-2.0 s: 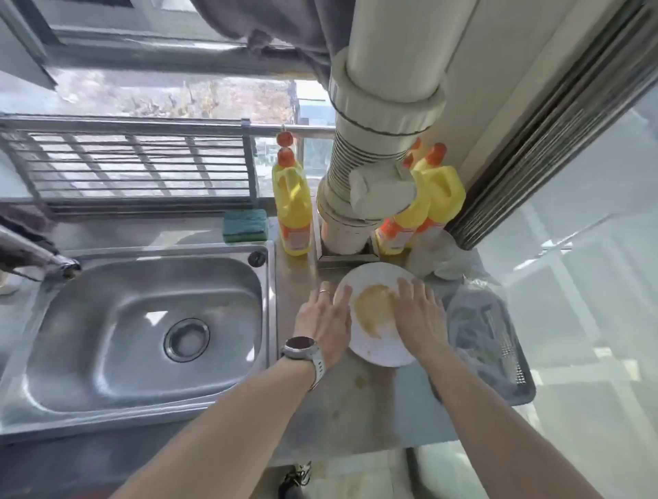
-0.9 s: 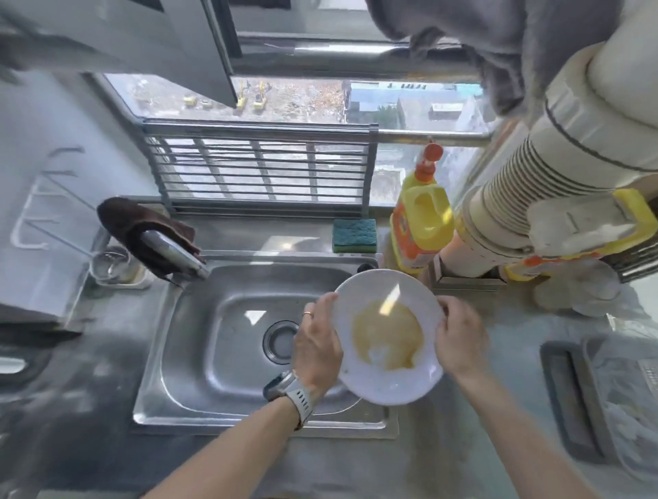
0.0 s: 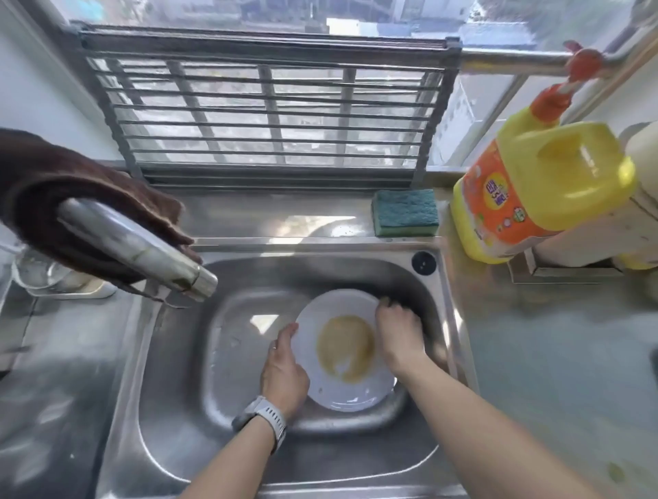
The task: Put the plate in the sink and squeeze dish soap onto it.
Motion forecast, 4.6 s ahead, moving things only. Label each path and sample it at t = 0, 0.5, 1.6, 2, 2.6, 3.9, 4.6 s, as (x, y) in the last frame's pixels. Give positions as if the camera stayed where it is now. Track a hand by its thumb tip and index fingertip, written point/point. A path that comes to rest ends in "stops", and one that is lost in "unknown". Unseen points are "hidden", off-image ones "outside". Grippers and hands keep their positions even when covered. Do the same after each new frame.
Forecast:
yellow dish soap bottle with orange pump: (537, 185) (537, 185) (468, 291) (241, 404) (238, 416) (275, 439) outside
left hand: (291, 372)/(294, 328) (389, 319)/(384, 288) (551, 287)/(481, 279) (205, 445)/(209, 427) (210, 440)/(219, 425) (259, 497)/(279, 463) outside
right hand: (395, 330)/(392, 322) (439, 313)/(439, 290) (630, 206)/(620, 194) (275, 381)/(288, 374) (267, 389)/(277, 384) (248, 446)/(283, 460) outside

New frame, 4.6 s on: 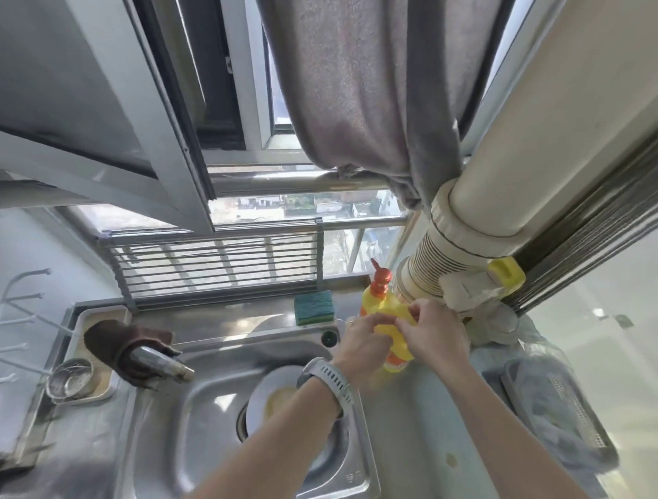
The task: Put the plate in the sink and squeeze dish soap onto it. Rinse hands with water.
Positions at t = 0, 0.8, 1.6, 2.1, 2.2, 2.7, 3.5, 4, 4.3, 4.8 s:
yellow dish soap bottle with orange pump: (388, 324) (464, 347) (360, 365) stops
left hand: (384, 341)/(400, 321) (401, 400)/(410, 381) (166, 376)/(169, 383) (161, 375)/(165, 382) (160, 375)/(165, 382) (182, 379)/(182, 383) (171, 377)/(173, 381) (173, 377)/(172, 370) stops
right hand: (393, 317)/(402, 315) (515, 363)/(503, 328) (164, 383)/(167, 378) (164, 377)/(168, 373) (163, 379)/(167, 374) (262, 414)/(261, 416) (168, 381)/(173, 374) (165, 378)/(168, 380) (165, 380)/(167, 375) (164, 379)/(171, 373)

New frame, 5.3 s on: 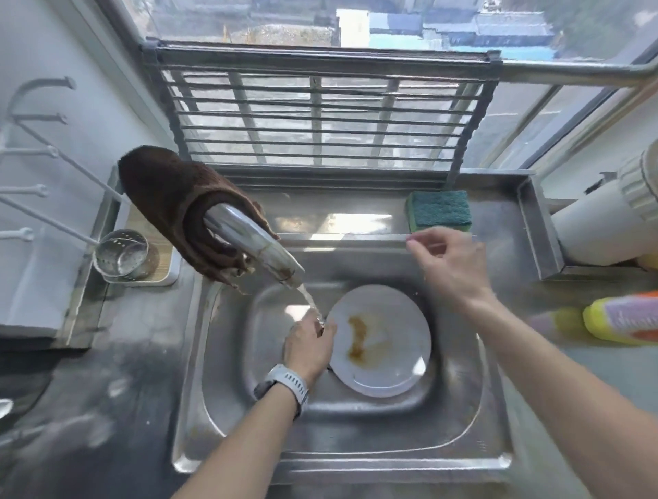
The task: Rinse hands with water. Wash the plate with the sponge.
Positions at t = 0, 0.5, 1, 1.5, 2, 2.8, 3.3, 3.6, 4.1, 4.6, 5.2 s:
white round plate: (377, 341) (378, 341) (369, 345) (369, 344) (361, 344) (364, 347) (360, 351) (360, 353) (352, 347) (359, 354) (358, 351)
green sponge: (439, 211) (436, 212) (376, 349) (358, 365) (342, 333) (371, 332) (337, 352) (350, 361) (356, 320) (327, 354) (320, 344)
left hand: (332, 318)/(326, 326) (330, 345)/(324, 335) (324, 352)/(322, 342) (320, 349)/(320, 343) (313, 348)/(316, 343) (314, 351)/(317, 346) (311, 357)/(314, 350) (312, 357)/(317, 351) (307, 357)/(313, 351) (314, 371)/(320, 357) (323, 375)/(319, 357)
right hand: (407, 245)/(405, 245) (446, 230)/(435, 195) (378, 362)/(374, 323) (364, 376)/(358, 344) (352, 340)/(347, 317) (378, 336)/(374, 316) (343, 356)/(339, 339) (356, 364)/(351, 343) (359, 326)/(359, 305) (327, 360)/(322, 334) (324, 353)/(319, 328)

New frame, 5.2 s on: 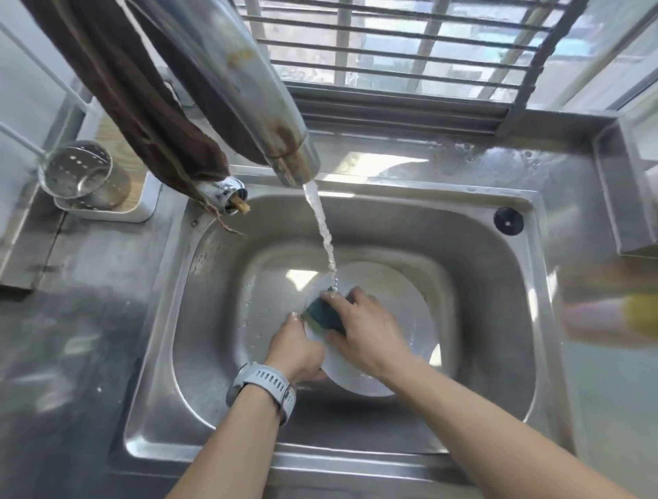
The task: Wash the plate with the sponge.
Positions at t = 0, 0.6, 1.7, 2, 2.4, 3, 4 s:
white round plate: (371, 327) (371, 327) (373, 317) (371, 315) (369, 318) (365, 319) (357, 326)
green sponge: (325, 315) (359, 326) (332, 319) (372, 272) (372, 369) (367, 338) (324, 270)
left hand: (326, 352)/(323, 330) (308, 313)/(307, 317) (340, 356)/(323, 316) (338, 358)/(326, 305) (320, 309)/(319, 306) (301, 281)/(320, 291) (266, 285)/(291, 295)
right hand: (329, 325)/(326, 296) (363, 338)/(361, 304) (331, 334)/(333, 301) (369, 282)/(381, 258) (369, 381)/(365, 342) (363, 349)/(361, 311) (320, 277)/(321, 241)

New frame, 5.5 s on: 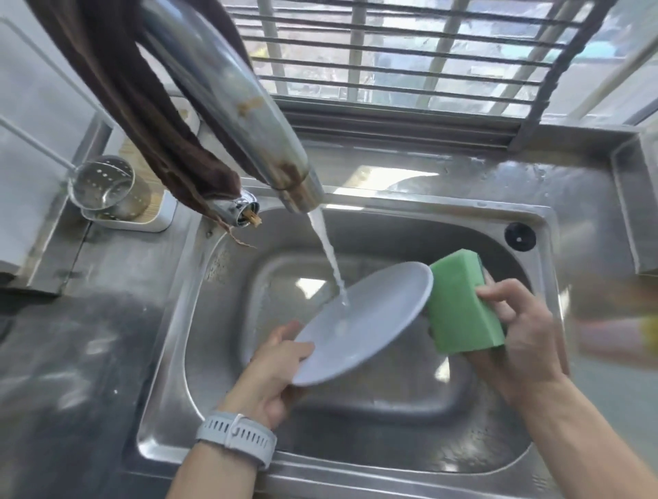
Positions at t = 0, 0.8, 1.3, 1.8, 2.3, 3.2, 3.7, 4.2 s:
white round plate: (360, 323) (354, 320) (343, 321) (334, 312) (354, 323) (326, 313) (331, 329) (325, 322)
green sponge: (465, 302) (436, 308) (360, 275) (327, 299) (336, 287) (348, 228) (358, 251) (345, 239)
left hand: (310, 351)/(309, 329) (330, 320)/(331, 328) (325, 314)/(331, 301) (305, 300)/(318, 288) (327, 305)/(334, 282) (297, 313)/(307, 303) (331, 318)/(317, 307) (322, 330)/(315, 310)
right hand: (474, 294)/(435, 268) (426, 277)/(429, 289) (350, 278)/(364, 242) (319, 305)/(325, 270) (326, 288)/(334, 254) (328, 239)/(330, 203) (350, 249)/(357, 224) (324, 250)/(329, 214)

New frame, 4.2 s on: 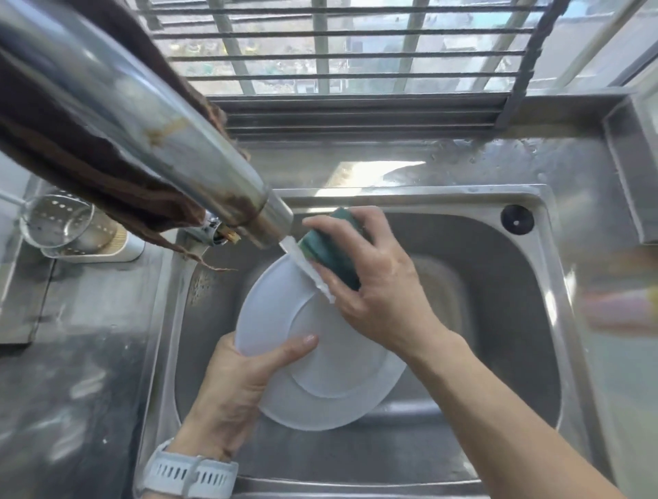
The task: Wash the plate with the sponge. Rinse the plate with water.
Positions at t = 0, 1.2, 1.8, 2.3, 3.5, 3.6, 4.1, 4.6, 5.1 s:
white round plate: (322, 337) (340, 296) (357, 317) (320, 324) (349, 336) (339, 338) (351, 326) (335, 337) (352, 350)
green sponge: (332, 247) (374, 309) (453, 362) (444, 314) (421, 308) (442, 292) (441, 297) (440, 303) (440, 303)
left hand: (319, 349)/(310, 325) (350, 334)/(352, 308) (299, 315)/(275, 302) (255, 311)/(264, 305) (281, 302)/(298, 318) (275, 304)/(292, 319) (292, 301)/(294, 303) (277, 296)/(284, 292) (264, 317)/(287, 320)
right hand: (311, 262)/(312, 222) (396, 238)/(355, 266) (414, 334)/(384, 308) (432, 300)/(447, 278) (408, 319)/(424, 288) (432, 303)/(449, 270) (433, 256)/(411, 276) (386, 318)/(379, 310) (323, 368)/(320, 309)

